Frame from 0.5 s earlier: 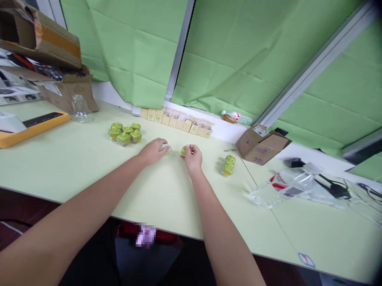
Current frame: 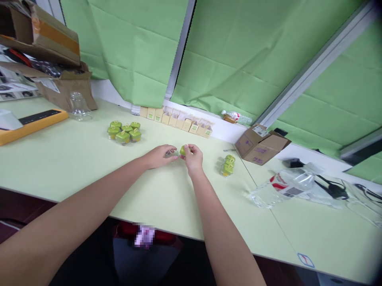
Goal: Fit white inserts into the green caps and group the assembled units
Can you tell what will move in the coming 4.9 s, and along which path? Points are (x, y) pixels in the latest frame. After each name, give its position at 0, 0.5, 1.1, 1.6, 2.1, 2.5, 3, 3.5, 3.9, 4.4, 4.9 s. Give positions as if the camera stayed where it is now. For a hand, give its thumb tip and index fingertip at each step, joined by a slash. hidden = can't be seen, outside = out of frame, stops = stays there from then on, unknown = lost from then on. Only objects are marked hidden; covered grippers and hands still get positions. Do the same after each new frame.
green cap: (183, 151) (175, 148) (170, 151) (170, 151) (169, 150) (168, 153) (169, 152) (153, 143) (146, 139) (141, 135) (135, 130)
small clear plastic cup: (173, 153) (173, 156) (170, 155) (171, 156) (170, 156) (170, 157) (173, 159) hidden hidden hidden (135, 134)
left hand: (177, 158)/(178, 150) (178, 161)/(174, 158) (176, 159)/(173, 155) (176, 158)/(174, 154) (176, 158)/(174, 154) (176, 159)/(176, 153) (177, 157)/(179, 155) (158, 142)/(158, 140) (148, 138)/(149, 134) (154, 139)/(157, 135) (160, 147)/(160, 144)
right hand: (185, 144)/(185, 147) (181, 144)/(180, 146) (176, 147)/(174, 149) (177, 147)/(175, 150) (177, 147)/(175, 150) (175, 149)/(174, 151) (176, 151)/(175, 151) (180, 152)/(179, 151) (181, 151)/(180, 151) (191, 150)/(193, 146) (214, 151)/(221, 147)

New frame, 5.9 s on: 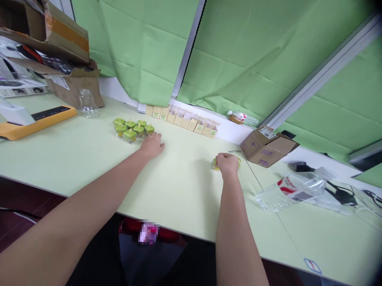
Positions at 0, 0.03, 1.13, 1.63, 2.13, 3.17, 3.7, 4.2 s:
green cap: (214, 162) (213, 162) (199, 159) (191, 148) (189, 149) (183, 156) (185, 155) (184, 151)
small clear plastic cup: (212, 167) (212, 167) (197, 163) (181, 153) (178, 152) (171, 145) hidden hidden
left hand: (163, 143)/(162, 138) (163, 143)/(162, 138) (179, 155)/(180, 144) (183, 159)/(182, 152) (180, 155)/(188, 146) (183, 160)/(196, 154) (187, 163)/(193, 153) (185, 159)/(186, 149)

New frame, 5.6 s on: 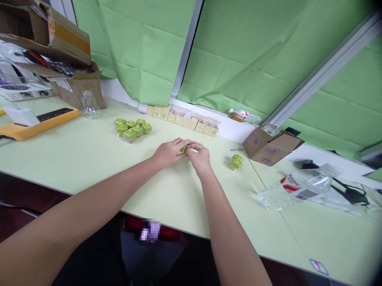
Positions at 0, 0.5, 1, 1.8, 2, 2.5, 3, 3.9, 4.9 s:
green cap: (183, 149) (184, 147) (184, 147) (178, 142) (181, 145) (180, 148) (180, 149) (178, 148) (189, 145)
left hand: (187, 153)/(190, 143) (183, 151)/(188, 142) (185, 151)/(189, 142) (183, 149)/(182, 138) (183, 151)/(185, 142) (181, 152)/(187, 144) (180, 153)/(186, 148) (181, 151)/(185, 145) (185, 146)/(189, 140)

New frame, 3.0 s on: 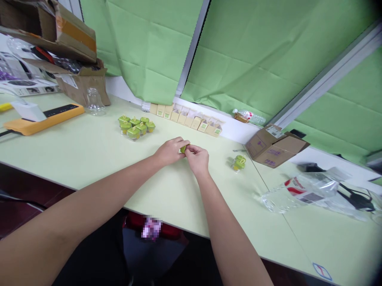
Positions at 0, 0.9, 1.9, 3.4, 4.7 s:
green cap: (183, 149) (181, 147) (192, 145) (188, 144) (188, 144)
left hand: (183, 153)/(189, 148) (184, 151)/(189, 145) (189, 145)/(193, 139) (189, 144)/(188, 145) (188, 145)/(185, 147)

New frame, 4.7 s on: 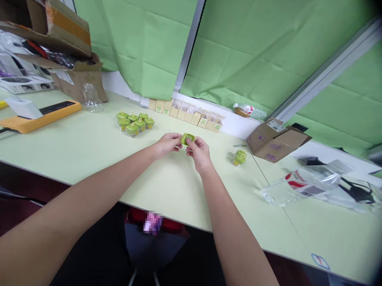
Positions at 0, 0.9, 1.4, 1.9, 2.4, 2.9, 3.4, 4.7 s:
green cap: (187, 139) (190, 138) (183, 143) (178, 138) (179, 138) (179, 139) stops
white insert: hidden hidden hidden (193, 149) (195, 143) (193, 139) (193, 141) (184, 140)
left hand: (188, 141)/(185, 142) (184, 142)/(187, 136) (187, 150)/(194, 137) (187, 143)/(185, 136) (187, 144)/(184, 137) (186, 145)/(184, 139) (186, 146)/(184, 140) (181, 145)/(182, 140)
right hand: (186, 138)/(188, 140) (189, 138)/(190, 140) (182, 142)/(183, 144) (192, 153)/(191, 147) (192, 143)/(196, 140) (190, 141)/(195, 138) (192, 146)/(196, 137) (183, 146)/(186, 137)

